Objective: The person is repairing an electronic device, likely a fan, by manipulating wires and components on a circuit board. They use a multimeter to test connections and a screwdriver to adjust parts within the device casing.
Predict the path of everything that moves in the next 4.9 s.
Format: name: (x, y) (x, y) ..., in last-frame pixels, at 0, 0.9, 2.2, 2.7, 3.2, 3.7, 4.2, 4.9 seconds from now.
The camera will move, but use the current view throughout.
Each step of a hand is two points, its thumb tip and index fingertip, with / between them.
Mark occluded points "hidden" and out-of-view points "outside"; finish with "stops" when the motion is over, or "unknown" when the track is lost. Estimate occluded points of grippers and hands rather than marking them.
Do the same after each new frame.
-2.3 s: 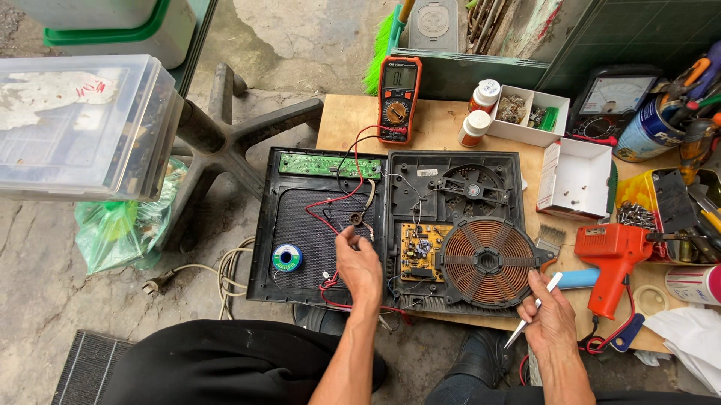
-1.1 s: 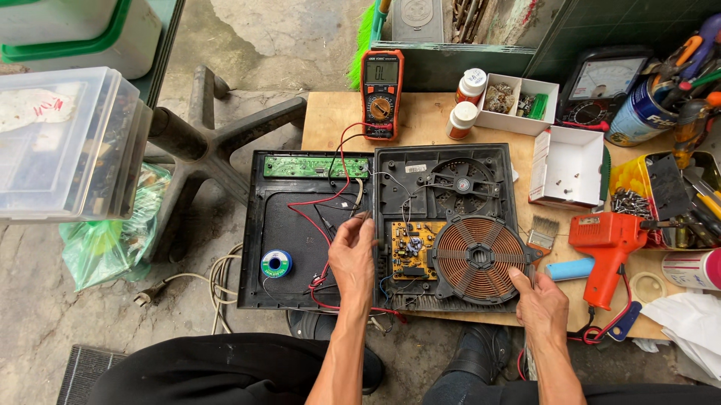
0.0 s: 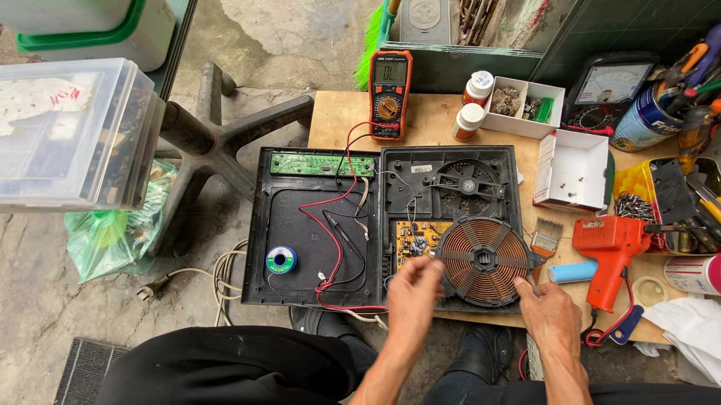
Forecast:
round copper induction coil: (484, 259) (482, 260) (476, 255) (478, 253) (461, 259) (460, 255) (461, 253) (467, 249)
metal tweezers: (533, 292) (554, 285) (528, 297) (522, 292) (510, 281) stops
small round temperature sensor: (431, 259) (435, 255) (420, 254) hidden hidden hidden (461, 254) (471, 246)
left hand: (438, 266)/(439, 265) (425, 255)/(433, 254) (421, 258)/(419, 258) (431, 250)/(430, 247) (437, 251)/(440, 248) (431, 240)/(438, 243) (429, 237)/(442, 245) (464, 245)/(460, 250)
right hand: (517, 278)/(529, 300) (536, 269)/(556, 276) (511, 260)/(519, 260) (515, 262)/(523, 262) (499, 256)/(505, 253) (498, 252)/(504, 250) stops

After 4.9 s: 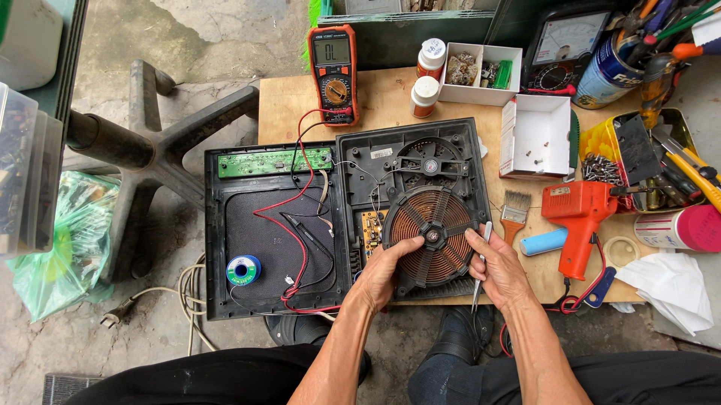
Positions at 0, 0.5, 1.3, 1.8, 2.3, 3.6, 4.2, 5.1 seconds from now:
metal tweezers: (481, 263) (484, 267) (456, 247) (454, 246) (454, 246) (455, 245) (483, 280) (480, 281)
right hand: (467, 231)/(469, 229) (467, 230)/(473, 227) (439, 240)/(440, 226) (437, 239)/(438, 228) (440, 238)/(440, 225) (438, 241)/(440, 230) (464, 235)/(462, 239) (463, 238)/(463, 247)

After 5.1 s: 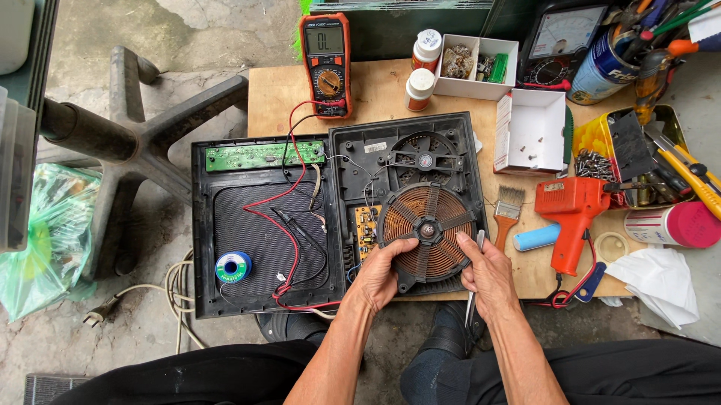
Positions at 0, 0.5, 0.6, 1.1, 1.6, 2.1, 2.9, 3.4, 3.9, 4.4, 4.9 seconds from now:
metal tweezers: (474, 277) (475, 277) (475, 277) (475, 277) (475, 281) (482, 250) (443, 240) (441, 239) (443, 241) stops
right hand: (457, 234)/(457, 243) (451, 236)/(454, 241) (451, 236)/(454, 242) (454, 237)/(456, 244) (453, 237)/(457, 248) (464, 238)/(472, 223) (430, 240)/(432, 227) (429, 241)/(429, 229) (432, 242)/(431, 231) stops

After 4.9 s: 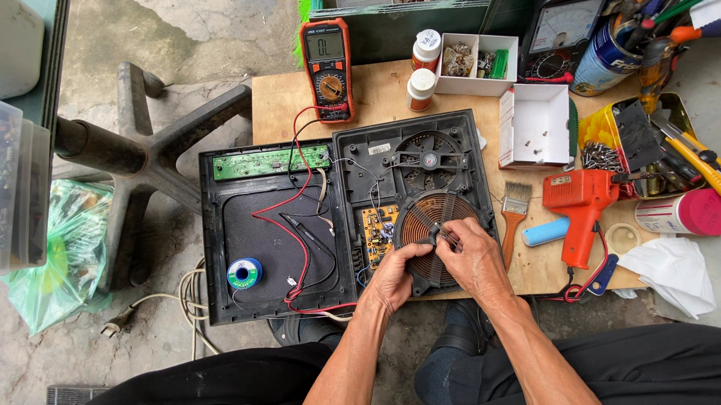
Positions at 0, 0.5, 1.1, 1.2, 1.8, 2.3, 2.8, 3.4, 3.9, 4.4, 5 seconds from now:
metal tweezers: (453, 241) (451, 243) (450, 241) (449, 242) (478, 244) (499, 262) (493, 263) (489, 278) stops
left hand: (433, 247)/(426, 239) (433, 248)/(425, 239) (432, 248)/(425, 238) (431, 249)/(424, 240) (431, 242)/(425, 238) (430, 238)/(424, 236) (429, 240)/(422, 233) (425, 245)/(420, 235) (419, 245)/(421, 234) stops
right hand: (439, 238)/(443, 232) (441, 241)/(445, 234) (440, 242)/(441, 233) (441, 241)/(442, 235) (466, 240)/(469, 229) (474, 242)/(491, 235) (464, 242)/(491, 227) (465, 240)/(485, 225) stops

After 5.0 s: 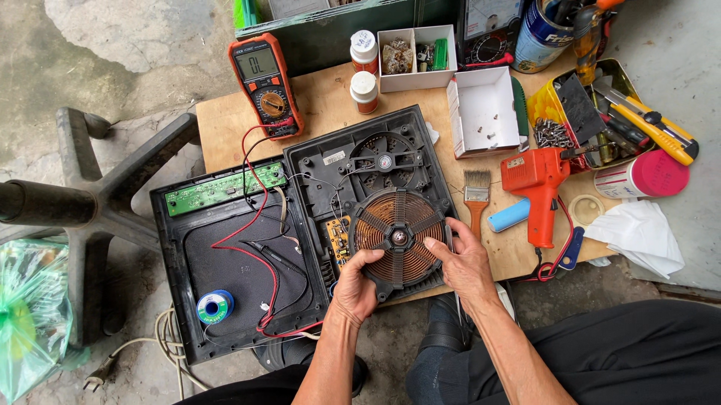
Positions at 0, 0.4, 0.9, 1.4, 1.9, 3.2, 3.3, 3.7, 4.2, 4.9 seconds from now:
metal tweezers: (454, 273) (456, 273) (455, 273) (460, 271) (416, 231) (435, 239) (449, 225) (457, 229) (442, 232) (427, 226)
right hand: (425, 240)/(443, 218) (426, 239)/(443, 219) (426, 240)/(444, 219) (430, 239)/(450, 216) (401, 239)/(408, 226) (419, 236)/(416, 232) (454, 215)/(439, 226) (462, 215)/(448, 221) (422, 233)/(427, 224) (407, 229)/(411, 223)

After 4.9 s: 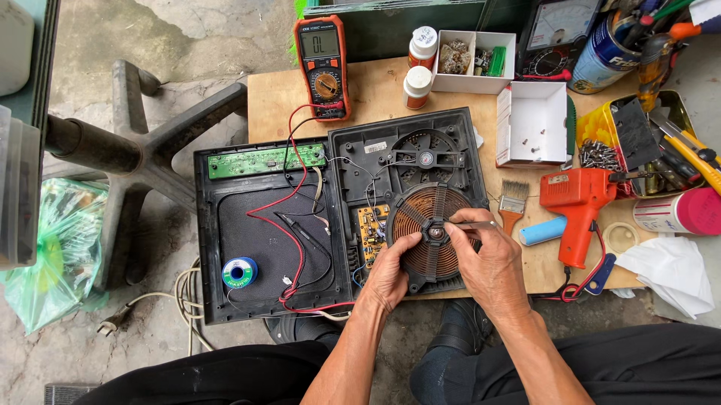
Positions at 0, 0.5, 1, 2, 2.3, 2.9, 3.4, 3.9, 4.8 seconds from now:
metal tweezers: (470, 225) (470, 225) (478, 226) (499, 230) (499, 231) (505, 240) (521, 239) (490, 271) (483, 262)
left hand: (421, 232)/(417, 230) (424, 235)/(420, 232) (431, 234)/(428, 234) (427, 233)/(422, 234) (426, 233)/(423, 233) (426, 232)/(422, 234) (417, 233)/(422, 233) (394, 218)/(406, 217) (415, 228)/(411, 228)
right hand: (449, 225)/(453, 219) (452, 227)/(456, 223) (459, 227)/(463, 224) (488, 228)/(493, 223) (487, 229)/(494, 224) (498, 234)/(505, 232) (515, 232)/(519, 228) (470, 243)/(476, 234) (465, 238)/(471, 226)

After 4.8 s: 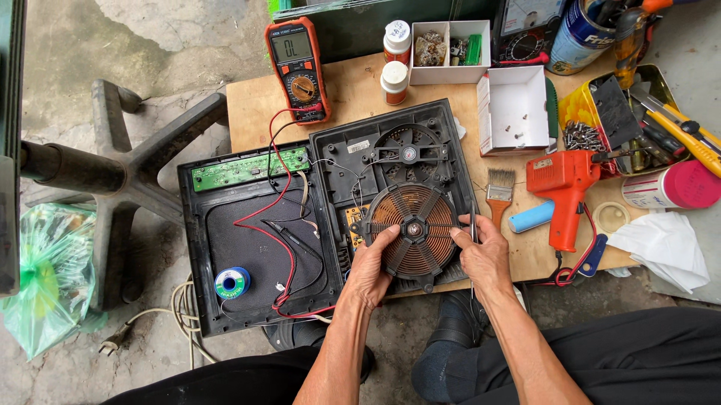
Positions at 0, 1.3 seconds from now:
metal tweezers: (473, 253) (419, 226)
right hand: (454, 230)/(459, 218) (420, 236)/(429, 233)

